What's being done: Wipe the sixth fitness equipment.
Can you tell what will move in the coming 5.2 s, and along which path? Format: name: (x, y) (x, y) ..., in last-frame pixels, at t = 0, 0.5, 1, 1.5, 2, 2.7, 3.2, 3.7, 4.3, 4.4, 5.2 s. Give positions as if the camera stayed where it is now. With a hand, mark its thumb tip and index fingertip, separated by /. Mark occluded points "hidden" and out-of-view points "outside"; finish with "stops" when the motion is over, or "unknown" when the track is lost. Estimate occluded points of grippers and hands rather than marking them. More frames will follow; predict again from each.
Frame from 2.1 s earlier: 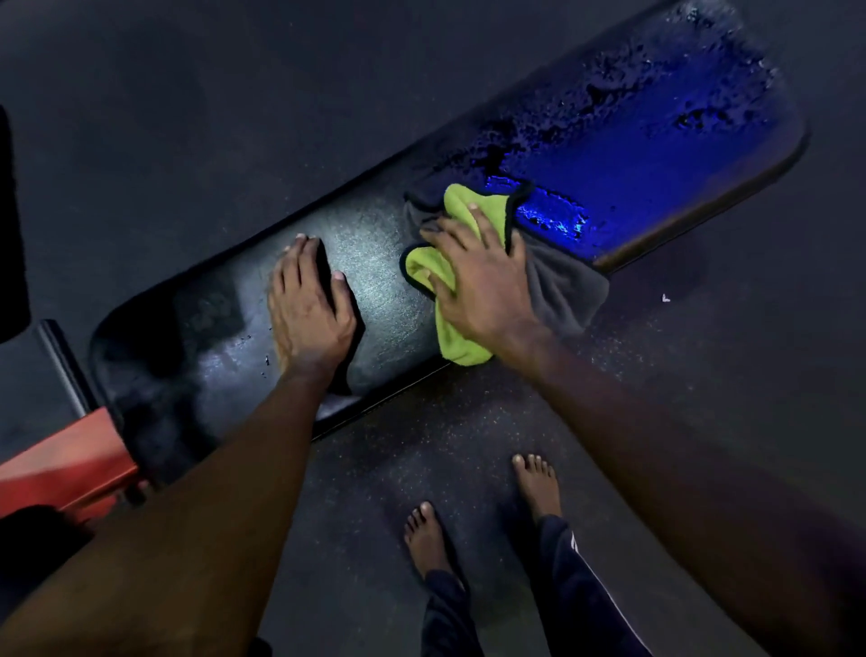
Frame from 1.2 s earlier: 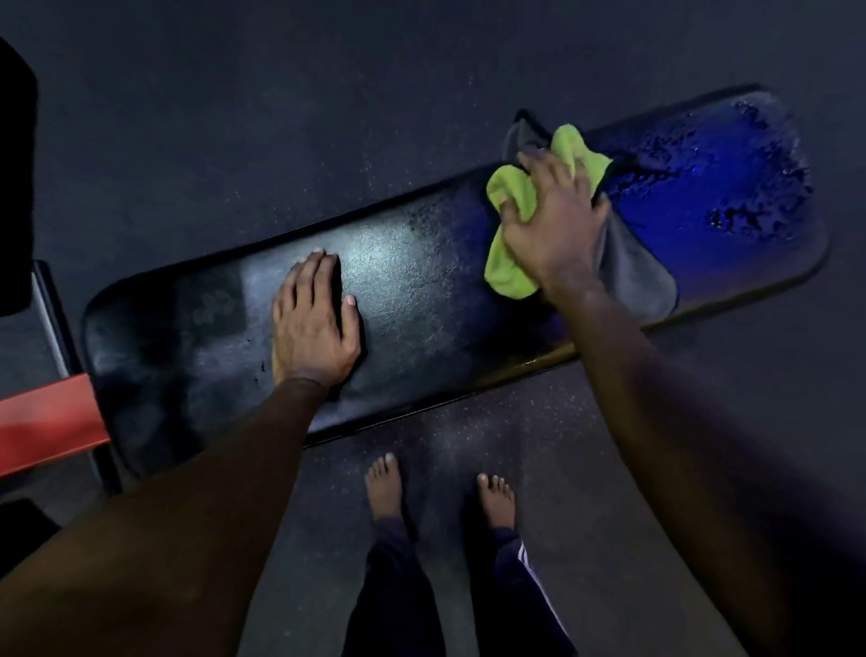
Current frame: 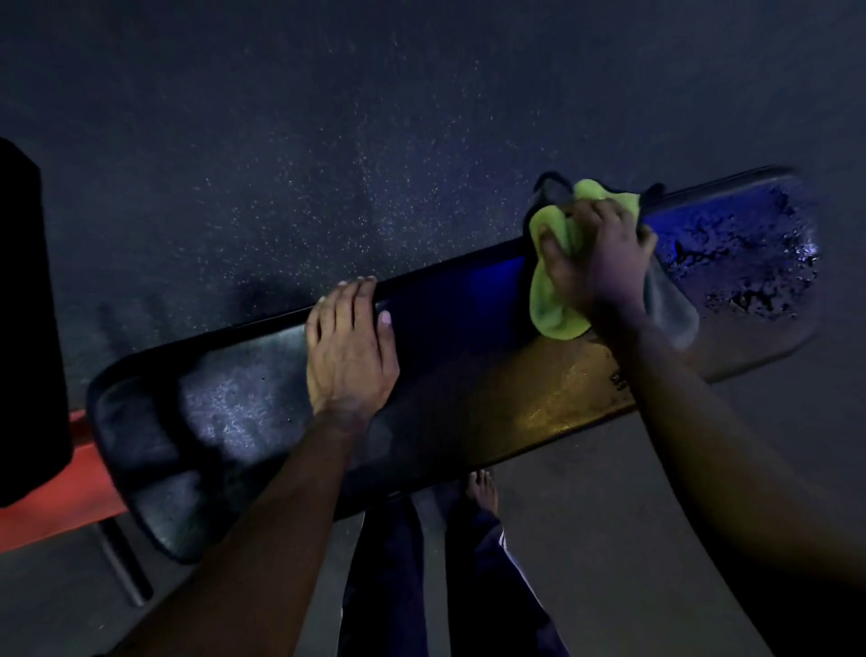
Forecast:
green and gray towel: (601, 264) (525, 275) (622, 265) (659, 312) (666, 327) (604, 411) (685, 386) (668, 407) (710, 368) (728, 351) (732, 288)
left hand: (378, 313)/(363, 284) (376, 314)/(358, 282) (432, 296)/(432, 264) (501, 254)/(485, 248) (501, 256)/(484, 249) (572, 254)/(551, 224) (573, 253)/(552, 223) (632, 209)/(592, 198) (633, 211)/(593, 204) (633, 211)/(593, 205) (627, 212)/(584, 216)
right hand: (543, 237)/(562, 219) (450, 273)/(462, 245) (549, 247)/(568, 217) (625, 280)/(659, 258) (621, 312)/(650, 279) (577, 398)/(613, 362) (662, 368)/(707, 351) (689, 388)/(711, 394) (686, 338)/(735, 313) (708, 324)/(753, 302) (685, 252)/(711, 202)

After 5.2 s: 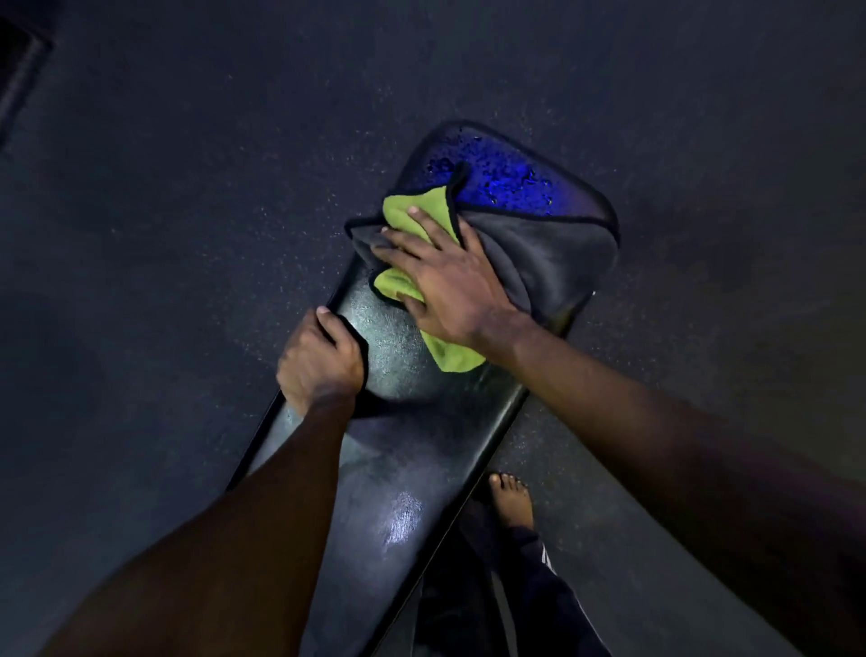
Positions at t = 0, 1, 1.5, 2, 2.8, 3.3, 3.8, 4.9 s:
green and gray towel: (476, 268) (432, 245) (423, 244) (419, 258) (409, 316) (407, 334) (420, 304) (421, 195)
left hand: (322, 308)/(321, 320) (318, 315)/(331, 326) (319, 311)/(330, 322) (313, 317)/(321, 326) (312, 317)/(320, 331) (308, 318)/(318, 328) (291, 354)/(300, 361) (329, 272)/(341, 310)
right hand: (402, 285)/(380, 234) (376, 277)/(352, 232) (399, 232)/(440, 150) (404, 225)/(442, 195) (379, 360)/(397, 278) (384, 383)/(376, 308) (392, 355)/(403, 284) (372, 220)/(380, 163)

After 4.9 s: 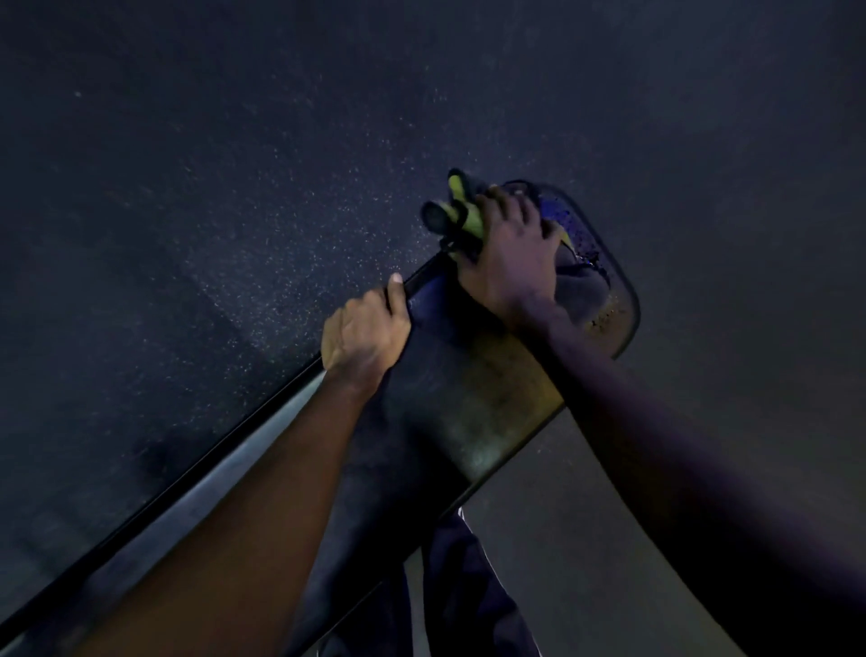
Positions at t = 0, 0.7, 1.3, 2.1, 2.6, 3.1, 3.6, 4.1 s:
green and gray towel: (509, 244) (568, 241) (607, 267) (631, 312) (593, 355) (597, 376) (567, 419) (548, 438)
left hand: (399, 278)/(384, 312) (486, 212)/(470, 244) (481, 205)/(462, 239) (546, 202)/(515, 183) (548, 201)/(514, 183) (552, 201)/(515, 188) (545, 200)/(511, 201) (405, 292)/(387, 290)
right hand: (458, 247)/(480, 198) (522, 239)/(559, 188) (574, 253)/(605, 223) (579, 318)/(628, 262) (553, 366)/(596, 298) (590, 369)/(635, 346) (566, 405)/(589, 389) (559, 412)/(576, 403)

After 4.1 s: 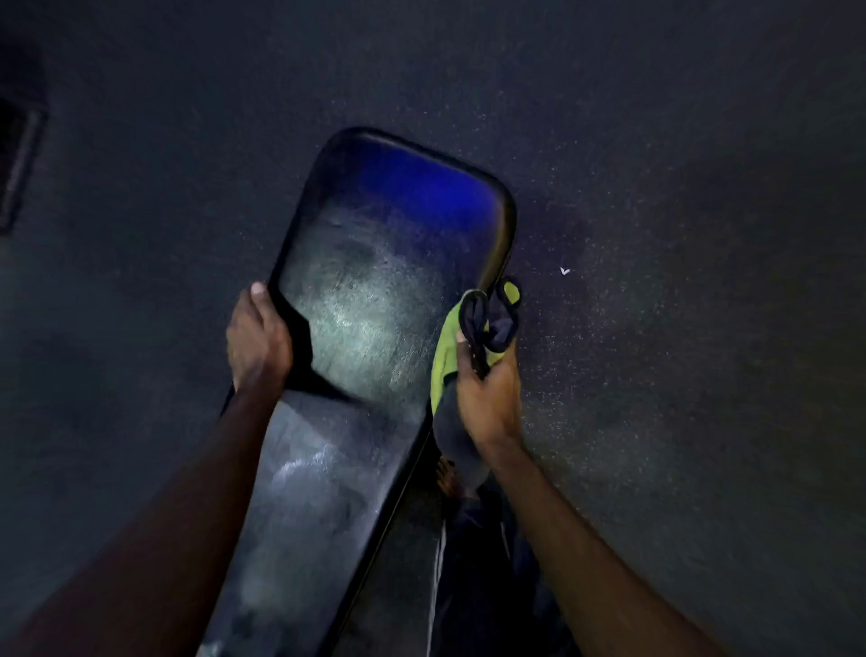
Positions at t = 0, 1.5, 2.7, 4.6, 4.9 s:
green and gray towel: (471, 371) (345, 428) (221, 639) outside outside
left hand: (251, 302)/(259, 306) outside outside unknown
right hand: (460, 340)/(497, 321) (320, 470)/(292, 411) outside outside outside

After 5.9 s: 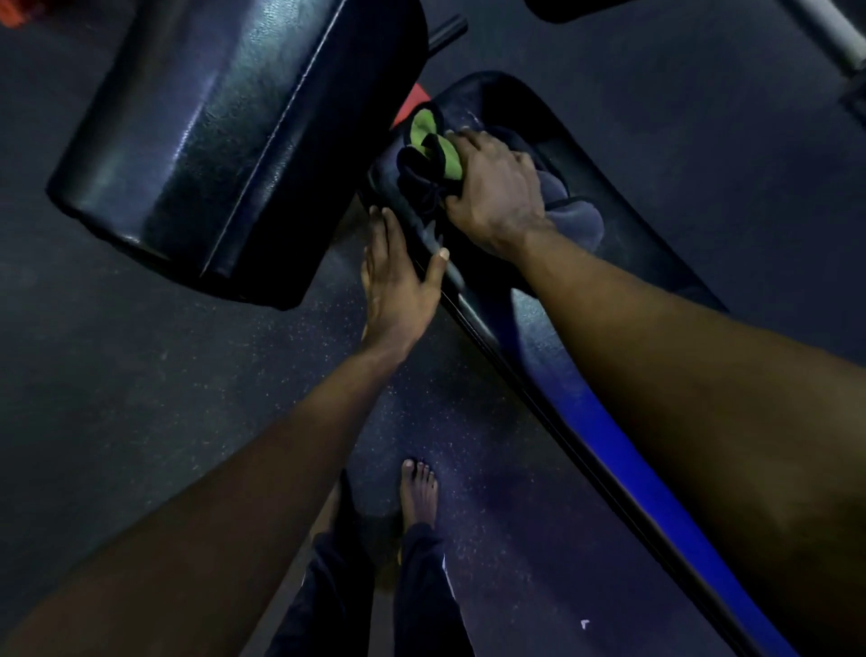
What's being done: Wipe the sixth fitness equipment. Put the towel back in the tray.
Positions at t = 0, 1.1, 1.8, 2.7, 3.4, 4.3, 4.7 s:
green and gray towel: (490, 184) (582, 177) (682, 211) hidden hidden hidden hidden
left hand: (445, 252)/(386, 212) (428, 205)/(382, 165) (481, 171)/(468, 159) unknown
right hand: (451, 193)/(459, 129) (564, 163)/(592, 153) (673, 163)/(702, 143) unknown

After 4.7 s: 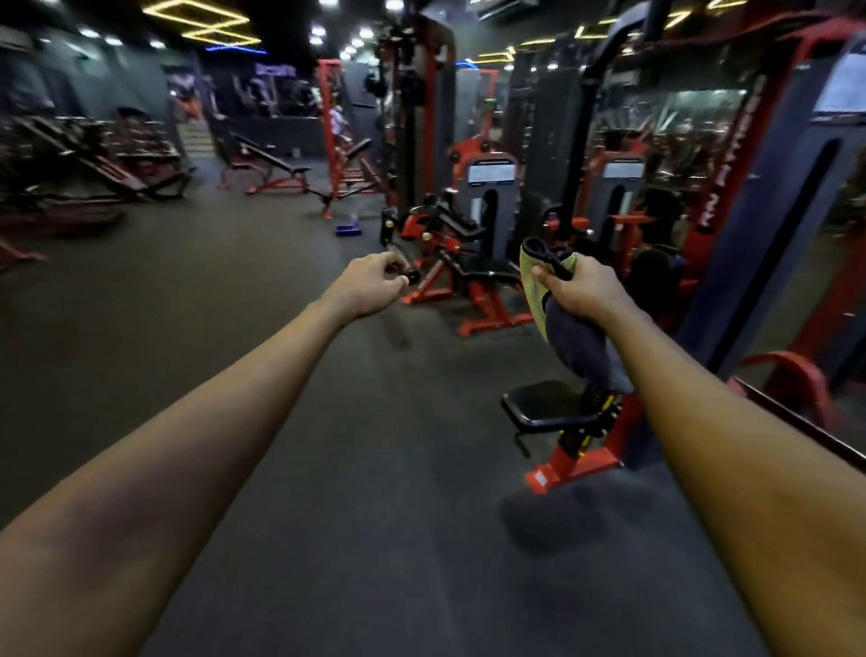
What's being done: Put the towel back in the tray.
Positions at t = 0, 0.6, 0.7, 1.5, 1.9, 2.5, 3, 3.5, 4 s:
green and gray towel: (571, 320) (419, 268) (412, 258) (358, 212) (350, 195) (336, 179) (326, 169) (322, 163) (314, 159)
left hand: (399, 280)/(400, 270) (289, 261)/(285, 255) (291, 255)/(287, 249) (276, 201)/(275, 198) (278, 187)/(277, 185) (282, 171)/(281, 169) (280, 163)/(279, 162) (284, 159)/(283, 158) (279, 154)/(279, 153)
right hand: (530, 268)/(538, 275) (389, 231)/(400, 237) (383, 225)/(393, 231) (339, 190)/(349, 196) (333, 175)/(342, 181) (323, 163)/(332, 167) (314, 155)/(322, 159) (314, 151)/(319, 153) (308, 149)/(312, 152)

